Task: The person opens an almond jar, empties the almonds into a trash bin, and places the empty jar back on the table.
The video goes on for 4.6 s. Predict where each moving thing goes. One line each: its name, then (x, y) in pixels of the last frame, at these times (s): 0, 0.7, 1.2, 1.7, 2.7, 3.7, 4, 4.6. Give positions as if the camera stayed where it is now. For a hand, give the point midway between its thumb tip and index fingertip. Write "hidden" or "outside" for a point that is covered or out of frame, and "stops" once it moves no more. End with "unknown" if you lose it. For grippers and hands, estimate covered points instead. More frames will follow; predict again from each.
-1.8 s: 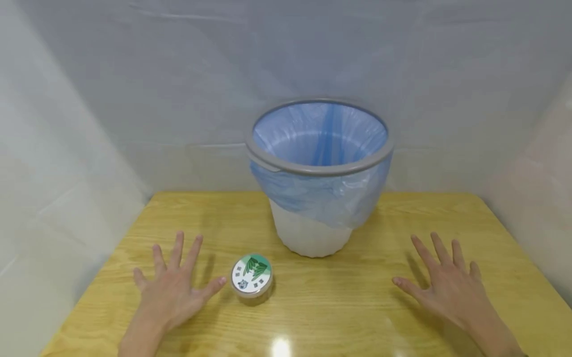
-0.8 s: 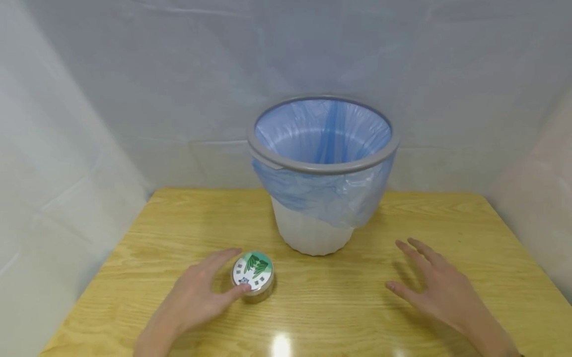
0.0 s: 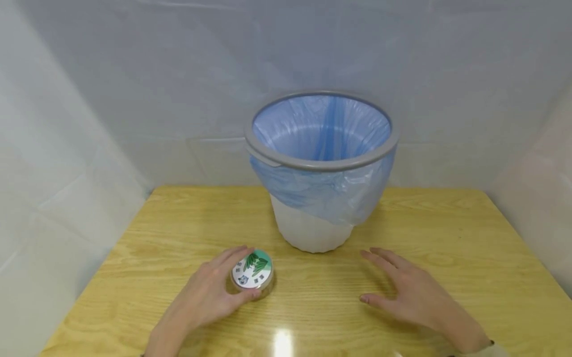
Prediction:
clear almond jar with green and white lid: (253, 274) (253, 273) (253, 273) (254, 273) (277, 276) (304, 277) (310, 279) (319, 280)
left hand: (250, 265) (250, 266) (252, 265) (253, 265) (274, 270) (299, 272) (302, 272) (308, 274)
right hand: (351, 271) (319, 278) (314, 276) (311, 275) (304, 277) (305, 276) (308, 279) (314, 279)

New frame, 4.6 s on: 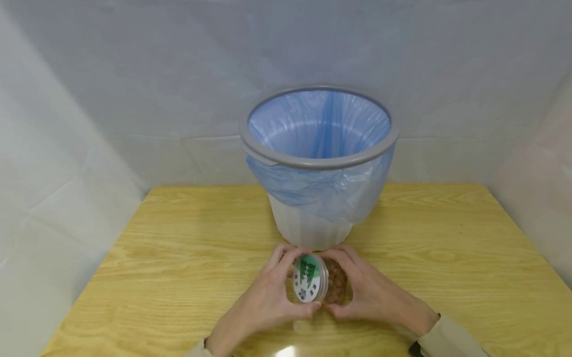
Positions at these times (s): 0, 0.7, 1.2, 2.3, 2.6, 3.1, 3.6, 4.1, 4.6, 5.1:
clear almond jar with green and white lid: (319, 280) (326, 277) (328, 285) stops

